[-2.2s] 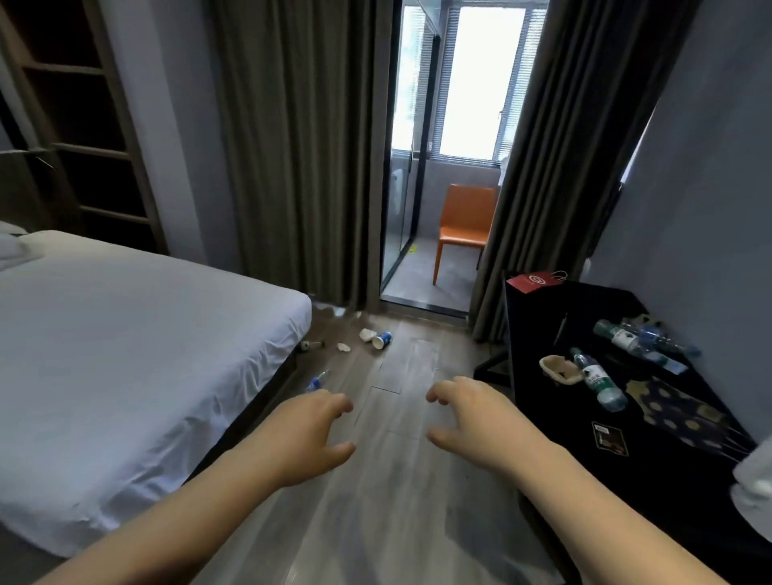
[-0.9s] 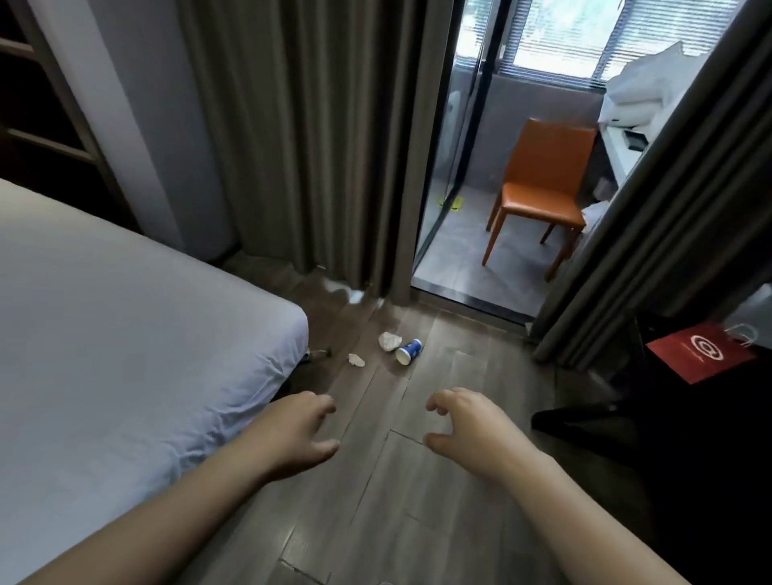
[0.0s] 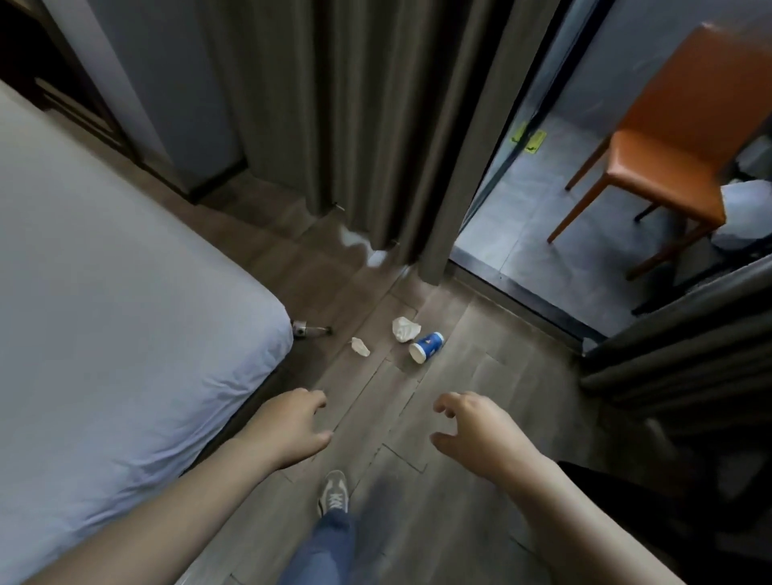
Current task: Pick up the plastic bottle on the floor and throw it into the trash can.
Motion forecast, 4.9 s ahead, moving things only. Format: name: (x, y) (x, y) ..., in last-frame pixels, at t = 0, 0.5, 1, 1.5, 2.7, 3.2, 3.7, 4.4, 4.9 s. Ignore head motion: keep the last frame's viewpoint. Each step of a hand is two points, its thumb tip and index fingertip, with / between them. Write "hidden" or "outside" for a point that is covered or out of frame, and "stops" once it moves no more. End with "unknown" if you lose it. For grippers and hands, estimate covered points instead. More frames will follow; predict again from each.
clear plastic bottle with blue label: (296, 414) (296, 414) (296, 414) (296, 414) (288, 419) (289, 418) (307, 403) (274, 354) (115, 112)
clear plastic bottle with green label: (309, 329) (309, 329) (309, 329) (309, 329) (306, 328) (303, 328) (349, 347) (327, 278) outside
left hand: (333, 428)/(327, 404) (349, 361)/(337, 352) (341, 385)/(331, 379) (323, 399)/(312, 388) (319, 398)/(308, 392) (319, 398)/(308, 393) (325, 391)/(312, 389) (293, 321)/(273, 320) outside
right hand: (430, 429)/(431, 400) (413, 345)/(410, 330) (378, 357)/(375, 346) (346, 379)/(343, 370) (322, 337)/(323, 320) (314, 337)/(316, 324) (354, 357)/(362, 347) (345, 289)/(355, 272) (301, 4)/outside

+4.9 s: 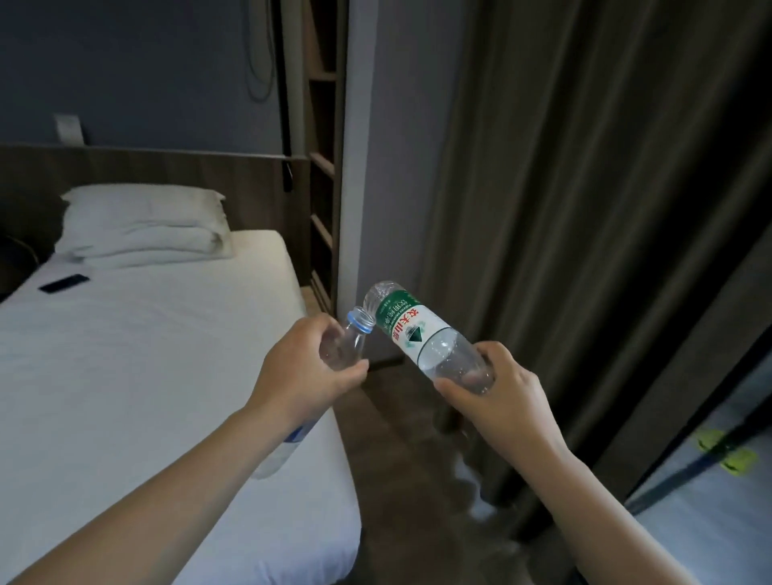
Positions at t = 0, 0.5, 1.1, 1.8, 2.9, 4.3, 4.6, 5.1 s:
clear plastic bottle with blue label: (310, 404) (119, 468) hidden hidden hidden hidden hidden hidden
clear plastic bottle with green label: (425, 338) (271, 329) hidden hidden hidden hidden hidden hidden
left hand: (371, 362)/(346, 345) (193, 394)/(148, 369) unknown
right hand: (440, 382)/(467, 356) (290, 380)/(320, 329) unknown

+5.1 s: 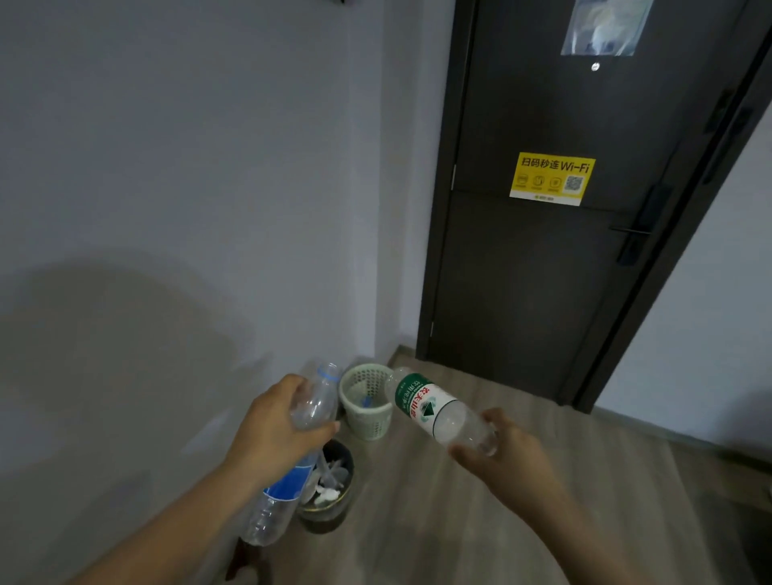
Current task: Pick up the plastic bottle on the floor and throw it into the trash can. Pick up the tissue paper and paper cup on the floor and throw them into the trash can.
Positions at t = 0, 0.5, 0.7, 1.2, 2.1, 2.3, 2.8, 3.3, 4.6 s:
clear plastic bottle with blue label: (293, 461) (337, 374) (342, 356) (356, 352) (379, 403) (379, 403) (379, 403) (379, 403) hidden
clear plastic bottle with green label: (439, 413) (429, 347) (424, 335) (413, 337) (405, 379) (396, 381) (370, 383) (370, 383) hidden
left hand: (338, 426)/(316, 396) (355, 330)/(338, 311) (355, 311)/(339, 295) (367, 306)/(356, 295) (369, 371)/(358, 369) (367, 376)/(361, 374) (353, 373)/(347, 370) (342, 326)/(336, 323) (263, 161)/(213, 122)
right hand: (448, 445)/(476, 416) (432, 344)/(451, 333) (420, 323)/(438, 317) (413, 317)/(424, 314) (405, 360)/(411, 357) (396, 363)/(402, 361) (371, 356)/(373, 353) (366, 319)/(364, 313) (272, 119)/(231, 73)

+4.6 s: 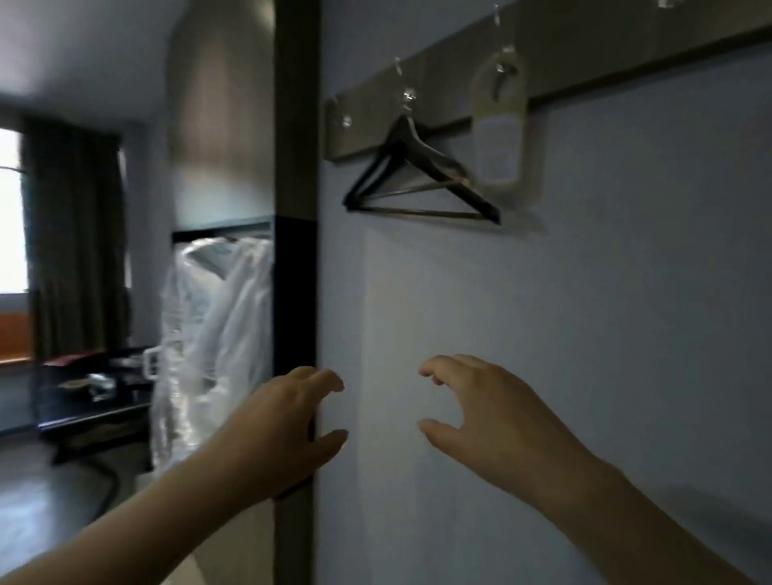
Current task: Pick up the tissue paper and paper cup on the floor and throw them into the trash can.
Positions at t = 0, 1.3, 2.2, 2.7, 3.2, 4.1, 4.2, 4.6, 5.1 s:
left hand: (352, 431)/(351, 382) outside outside outside outside outside outside outside outside
right hand: (412, 409)/(408, 355) outside outside outside outside outside outside outside outside

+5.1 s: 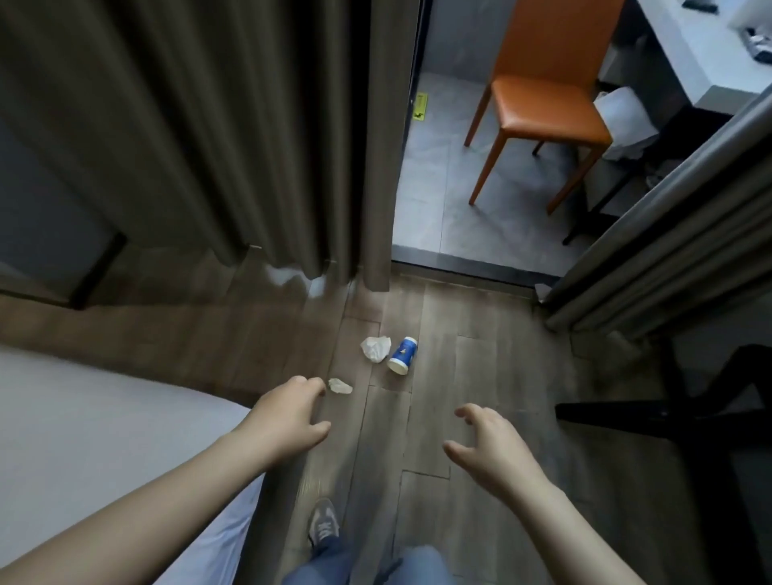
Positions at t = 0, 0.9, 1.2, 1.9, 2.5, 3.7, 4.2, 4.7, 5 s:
small crumpled white tissue: (340, 386) (340, 386) (340, 386) (353, 373) hidden hidden hidden hidden hidden
large crumpled white tissue: (376, 349) (376, 349) (376, 349) (376, 349) (380, 357) (513, 186) outside hidden hidden
blue and white paper cup: (403, 356) (403, 356) (403, 356) (405, 353) (412, 360) (568, 212) outside hidden hidden
left hand: (335, 416)/(327, 389) (361, 348)/(348, 340) (356, 367)/(347, 362) (361, 372)/(350, 364) (376, 357)/(370, 357) (503, 180)/(499, 173) outside unknown
right hand: (442, 438)/(455, 406) (425, 338)/(430, 325) (404, 350)/(413, 338) (396, 359)/(405, 341) (405, 366)/(421, 342) (539, 215)/(615, 193) outside unknown

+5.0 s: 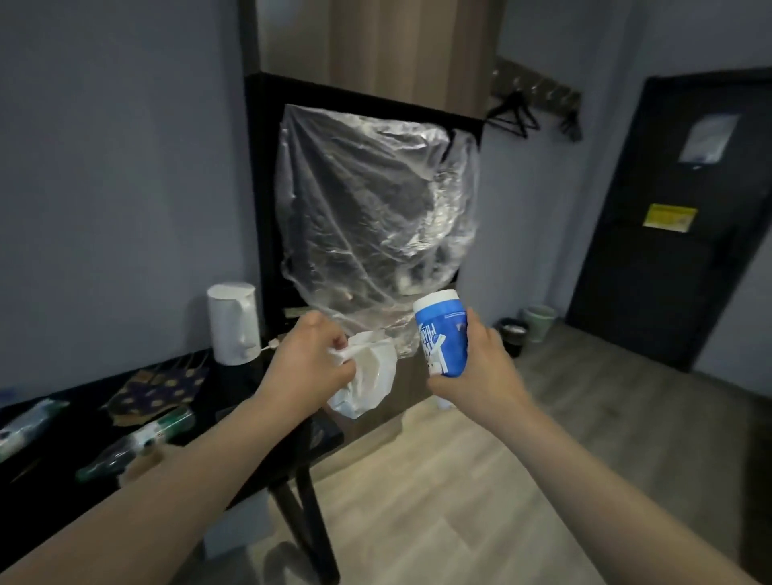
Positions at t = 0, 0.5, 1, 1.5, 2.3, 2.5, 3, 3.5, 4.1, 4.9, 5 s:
large crumpled white tissue: (365, 374) (467, 296) (559, 262) (562, 253) (558, 238) (560, 235) (550, 237) (543, 240) (538, 257) (520, 303) (520, 306)
blue and white paper cup: (443, 343) (536, 287) (621, 260) (608, 249) (594, 234) (599, 232) (582, 236) (571, 242) (558, 260) (533, 306) (533, 309)
left hand: (350, 363)/(343, 356) (456, 286)/(453, 279) (550, 255)/(549, 249) (554, 248)/(552, 244) (554, 234)/(552, 232) (556, 231)/(554, 229) (545, 235)/(545, 233) (539, 240)/(539, 238) (533, 259)/(532, 258) (517, 307)/(513, 307) (519, 309)/(513, 307)
right hand: (432, 379)/(458, 317) (519, 310)/(565, 262) (606, 277)/(647, 240) (598, 261)/(628, 236) (588, 242)/(605, 225) (594, 239)/(609, 224) (578, 240)/(586, 232) (567, 244)/(575, 238) (557, 260)/(558, 259) (531, 305)/(534, 305) (531, 307)/(534, 308)

